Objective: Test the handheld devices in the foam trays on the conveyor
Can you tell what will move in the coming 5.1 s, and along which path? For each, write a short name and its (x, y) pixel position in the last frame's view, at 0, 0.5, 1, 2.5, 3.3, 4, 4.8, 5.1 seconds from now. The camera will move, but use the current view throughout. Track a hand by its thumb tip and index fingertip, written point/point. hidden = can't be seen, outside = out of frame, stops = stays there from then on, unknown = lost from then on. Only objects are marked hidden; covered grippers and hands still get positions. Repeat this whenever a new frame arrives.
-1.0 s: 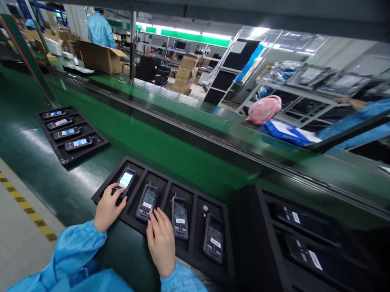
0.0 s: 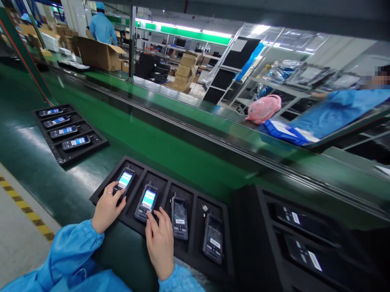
black foam tray: (164, 213) (164, 213) (164, 213) (164, 213) (149, 205) (148, 202) stops
left hand: (123, 195)/(125, 190) (124, 195)/(124, 189) (133, 187)/(130, 174) (121, 183)/(123, 177) (102, 172)/(106, 162) (154, 223)/(164, 221) (158, 227)/(165, 219) (158, 227)/(165, 219)
right hand: (150, 222)/(147, 212) (150, 222)/(148, 211) (153, 205)/(158, 192) (154, 207)/(151, 200) (217, 244)/(215, 233) (199, 254)/(198, 242) stops

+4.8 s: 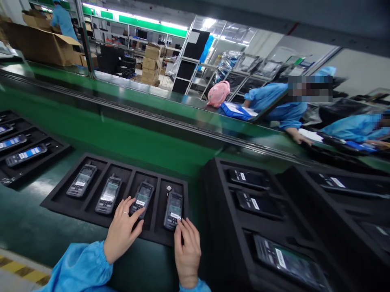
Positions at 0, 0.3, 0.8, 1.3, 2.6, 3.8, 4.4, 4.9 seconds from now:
left hand: (138, 218)/(144, 209) (138, 218)/(144, 208) (137, 217)/(144, 209) (136, 216)/(144, 209) (149, 206)/(148, 191) (142, 203)/(147, 201) (135, 202)/(145, 199) (136, 202)/(145, 196)
right hand: (177, 228)/(174, 220) (178, 228)/(175, 219) (177, 225)/(174, 223) (177, 225)/(174, 223) (174, 212)/(180, 203) (181, 217)/(177, 208) (181, 216)/(179, 206) (181, 216)/(181, 205)

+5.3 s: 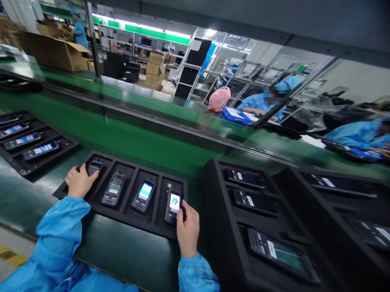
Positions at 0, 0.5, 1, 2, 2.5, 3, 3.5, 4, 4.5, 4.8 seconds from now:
black handheld device: (93, 170) (78, 167) (143, 204) (137, 200) (137, 198) (137, 197) (90, 172) stops
black handheld device: (114, 189) (114, 189) (114, 189) (114, 189) (114, 189) (114, 189) (114, 189) (117, 183) (138, 210) (138, 201)
left hand: (98, 169)/(85, 162) (94, 166)/(78, 155) unknown
right hand: (181, 209)/(181, 201) (180, 209)/(179, 200) (132, 221)/(139, 213) (134, 221)/(141, 196) (135, 220)/(141, 196) (135, 219)/(141, 196) (146, 210)/(146, 199) (137, 215)/(135, 208) (138, 218)/(140, 216) (134, 220)/(143, 197)

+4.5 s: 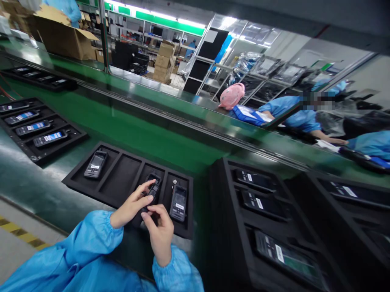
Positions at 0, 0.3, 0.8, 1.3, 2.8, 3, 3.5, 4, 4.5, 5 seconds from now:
black handheld device: (144, 203) (144, 194) (147, 195) (149, 193) (122, 174) stops
left hand: (151, 196)/(154, 181) (146, 190)/(143, 173) (148, 205)/(147, 173) (150, 209)/(148, 176) (157, 191)/(155, 174) (154, 184)/(155, 170) (154, 194)/(154, 175) (156, 195)/(153, 172) (153, 198)/(151, 171) (155, 204)/(153, 174)
right hand: (144, 211)/(145, 209) (140, 213)/(149, 191) (141, 213)/(150, 189) (144, 212)/(150, 190) (163, 200)/(163, 193) (154, 204)/(155, 198) (156, 204)/(157, 200) (154, 204)/(158, 189) (149, 209)/(156, 187) (148, 208)/(156, 188)

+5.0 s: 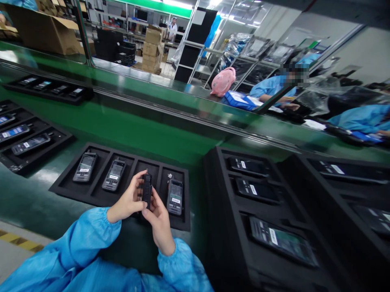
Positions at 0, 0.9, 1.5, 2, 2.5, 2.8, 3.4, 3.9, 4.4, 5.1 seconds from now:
black handheld device: (147, 191) (143, 179) stops
black handheld device: (175, 197) (174, 193) (167, 187) (144, 196) (145, 196) (145, 196) (145, 193) (151, 193) (150, 193) (152, 196)
left hand: (150, 203)/(146, 172) (149, 186)/(143, 164) (155, 191)/(155, 178) (145, 180)/(150, 179) (149, 182)/(151, 185) (148, 182)/(149, 186) (152, 194)/(146, 173) (152, 202)/(145, 171) (153, 205)/(145, 171) (154, 209)/(150, 172)
right hand: (143, 208)/(150, 186) (169, 193)/(182, 185) (164, 195)/(177, 181) (149, 211)/(149, 205) (155, 208)/(149, 206) (154, 210)/(148, 205) (146, 215)/(151, 189) (146, 213)/(155, 186) stops

